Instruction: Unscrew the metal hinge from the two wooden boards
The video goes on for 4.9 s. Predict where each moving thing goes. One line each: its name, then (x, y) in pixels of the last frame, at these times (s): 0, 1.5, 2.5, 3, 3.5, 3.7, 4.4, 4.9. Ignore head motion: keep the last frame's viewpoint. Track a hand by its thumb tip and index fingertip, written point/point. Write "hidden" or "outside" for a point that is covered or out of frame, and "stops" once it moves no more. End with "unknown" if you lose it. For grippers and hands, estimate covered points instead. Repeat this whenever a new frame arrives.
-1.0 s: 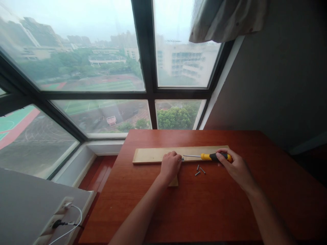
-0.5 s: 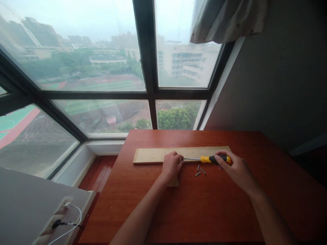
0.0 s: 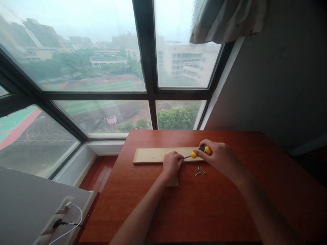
yellow and black screwdriver: (195, 154) (189, 148) stops
right hand: (196, 150)/(201, 149) (192, 143)/(186, 135) (192, 143)/(186, 136) (192, 143)/(185, 135) (191, 143)/(186, 134) (190, 139)/(188, 136) (191, 142)/(186, 132) (189, 142)/(186, 131)

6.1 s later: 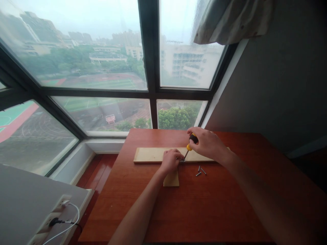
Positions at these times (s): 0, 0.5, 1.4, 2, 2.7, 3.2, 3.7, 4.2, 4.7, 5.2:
right hand: (192, 140)/(188, 134) (194, 143)/(187, 135) (193, 143)/(185, 133) (192, 140)/(191, 132) (191, 136)/(195, 136) (193, 135)/(200, 135) (194, 136)/(200, 136) (192, 136)/(199, 135) (193, 139)/(189, 129) (192, 139)/(192, 131)

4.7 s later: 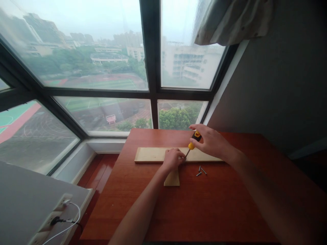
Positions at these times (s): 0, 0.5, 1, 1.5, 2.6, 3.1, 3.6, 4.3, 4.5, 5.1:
yellow and black screwdriver: (192, 146) (192, 147) (192, 145) (192, 146) (221, 159) (219, 165) (215, 166) (209, 166) stops
metal hinge: (183, 161) (182, 162) (182, 162) (182, 163) (186, 168) (186, 168) (186, 168) (184, 168) (186, 168) (183, 170)
single metal screw: (185, 159) (184, 159) (184, 159) (184, 158) (189, 162) (191, 167) (194, 172) stops
left hand: (184, 160)/(185, 159) (184, 159)/(185, 158) (184, 159)/(185, 158) (185, 159)/(185, 157) (187, 163)/(188, 164) (195, 170)/(195, 171) (181, 167)/(182, 165) (181, 170)/(182, 167) stops
right hand: (193, 139)/(189, 129) (193, 139)/(192, 131) (192, 137)/(197, 131) (199, 142)/(192, 138) (237, 155)/(234, 157) (236, 167)/(231, 167) (226, 171)/(219, 173) (211, 172)/(210, 170) stops

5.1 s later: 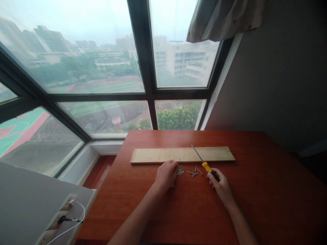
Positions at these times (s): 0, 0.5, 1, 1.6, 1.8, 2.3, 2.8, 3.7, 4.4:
yellow and black screwdriver: (206, 167) (206, 167) (206, 167) (205, 167) (205, 168) (205, 168) (206, 168) (198, 167) (174, 157)
long wooden board: (182, 154) (182, 154) (179, 154) (156, 149) (146, 151) (142, 151) stops
small square wooden board: (167, 179) (167, 179) (167, 179) (167, 179) (167, 179) (161, 172) (166, 177) (127, 177) (128, 177)
metal hinge: (180, 171) (180, 172) (180, 172) (180, 172) (180, 172) (183, 171) (177, 172) hidden (144, 169)
left hand: (177, 169)/(178, 170) (180, 161)/(181, 155) (180, 159)/(178, 149) (158, 153)/(156, 145) (151, 153)/(149, 145) (181, 165)/(181, 159) (199, 172)/(198, 171) (154, 161)/(154, 164) (168, 175)/(170, 175)
right hand: (208, 173)/(208, 171) (208, 173)/(207, 171) (208, 174)/(208, 171) (208, 174)/(208, 172) (208, 174)/(208, 172) (208, 175)/(208, 172) (208, 175)/(208, 172) (200, 174)/(200, 172) (179, 162)/(177, 158)

